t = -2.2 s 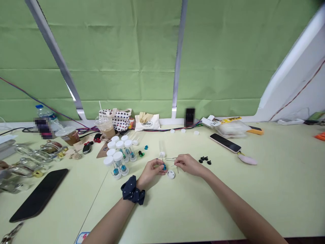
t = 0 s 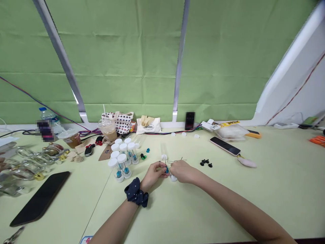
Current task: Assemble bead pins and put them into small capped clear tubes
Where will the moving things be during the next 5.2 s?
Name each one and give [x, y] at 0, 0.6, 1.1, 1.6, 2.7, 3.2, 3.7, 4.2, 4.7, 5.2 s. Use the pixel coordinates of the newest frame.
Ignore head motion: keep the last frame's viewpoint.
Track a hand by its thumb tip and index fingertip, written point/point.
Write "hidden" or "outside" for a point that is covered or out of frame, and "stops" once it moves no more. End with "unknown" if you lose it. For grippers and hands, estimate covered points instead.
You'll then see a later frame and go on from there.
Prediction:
right hand: [179, 175]/[177, 176] [180, 176]/[178, 179] [174, 165]/[168, 165] [174, 166]/[168, 166] [172, 164]/[171, 166] stops

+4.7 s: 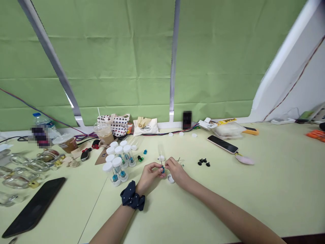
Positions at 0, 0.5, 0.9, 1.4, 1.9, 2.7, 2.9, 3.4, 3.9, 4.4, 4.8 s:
metal pin with blue bead: [163, 170] [164, 170] [164, 170] [164, 170] [164, 171] [159, 167] [159, 166] [158, 164] [160, 164] stops
small black pin cap: hidden hidden hidden hidden hidden hidden hidden [182, 155] [166, 163] stops
left hand: [164, 169]/[163, 168] [164, 169]/[163, 168] [164, 171]/[163, 170] [164, 170]/[162, 168] [166, 173]/[165, 172] [161, 164]/[160, 165] [159, 164]/[159, 163] [156, 162]/[158, 161] [158, 165]/[159, 163] [159, 166]/[160, 164] [160, 167]/[160, 165]
right hand: [167, 166]/[166, 170] [169, 166]/[167, 169] [168, 167]/[168, 170] [168, 166]/[167, 169] [170, 167]/[168, 171] [185, 157]/[186, 157] [197, 159]/[198, 159] [183, 155]/[181, 157] [168, 164]/[166, 162] stops

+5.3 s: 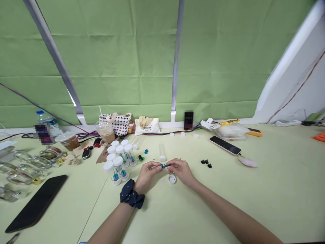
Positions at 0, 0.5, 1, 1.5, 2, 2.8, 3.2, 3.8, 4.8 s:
small black pin cap: [167, 165] [167, 166] [169, 167] [169, 169] [169, 170] [171, 171] [169, 170] [169, 170] [169, 167]
left hand: [161, 168]/[161, 166] [162, 168]/[161, 167] [163, 169]/[163, 168] [164, 171]/[163, 168] [163, 171]/[163, 169] [165, 172]/[164, 169] [165, 173]/[164, 169] [165, 173]/[164, 170] [163, 168]/[159, 158]
right hand: [168, 168]/[167, 166] [169, 167]/[169, 166] [171, 161]/[170, 174] [169, 163]/[172, 173] [169, 168]/[167, 170] [170, 168]/[167, 167] [169, 171]/[167, 166] [170, 170]/[167, 166] [169, 170]/[171, 168]

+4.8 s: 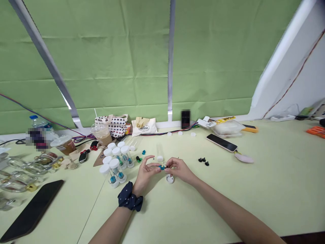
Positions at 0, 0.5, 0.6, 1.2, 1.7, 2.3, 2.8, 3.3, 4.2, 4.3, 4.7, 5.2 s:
left hand: [159, 169]/[155, 158] [160, 169]/[155, 159] [160, 169]/[155, 159] [156, 165]/[153, 155] [158, 167]/[155, 155] [160, 169]/[160, 164] [161, 170]/[160, 166] [161, 169]/[162, 166] [155, 163]/[159, 165] [155, 163]/[159, 165] [157, 165]/[159, 164] [159, 169]/[160, 167]
right hand: [166, 170]/[168, 167] [166, 170]/[167, 166] [166, 167]/[167, 169] [172, 173]/[172, 174] [175, 164]/[171, 165] [167, 167]/[163, 170] [167, 169]/[164, 172] [168, 168]/[167, 173] [163, 172]/[164, 169] [163, 173]/[163, 171] [166, 165]/[166, 172] [165, 167]/[164, 170]

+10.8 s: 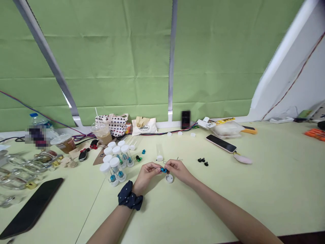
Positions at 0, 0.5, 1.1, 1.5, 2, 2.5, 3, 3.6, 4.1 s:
metal pin with blue bead: [163, 169] [163, 170] [163, 170] [163, 169] [163, 170] [163, 169] [162, 169] [168, 163] [173, 159]
left hand: [160, 170]/[161, 168] [160, 170]/[161, 168] [160, 170]/[161, 168] [160, 169]/[161, 168] [160, 169]/[161, 168] [160, 169]/[161, 168] [161, 169]/[161, 167] [166, 169]/[168, 170] [161, 150]/[154, 149]
right hand: [165, 167]/[166, 170] [166, 167]/[166, 170] [166, 166]/[166, 170] [166, 167]/[166, 170] [166, 166]/[166, 170] [166, 166]/[166, 170] [163, 173]/[165, 169] [166, 169]/[159, 167] [178, 152]/[177, 154]

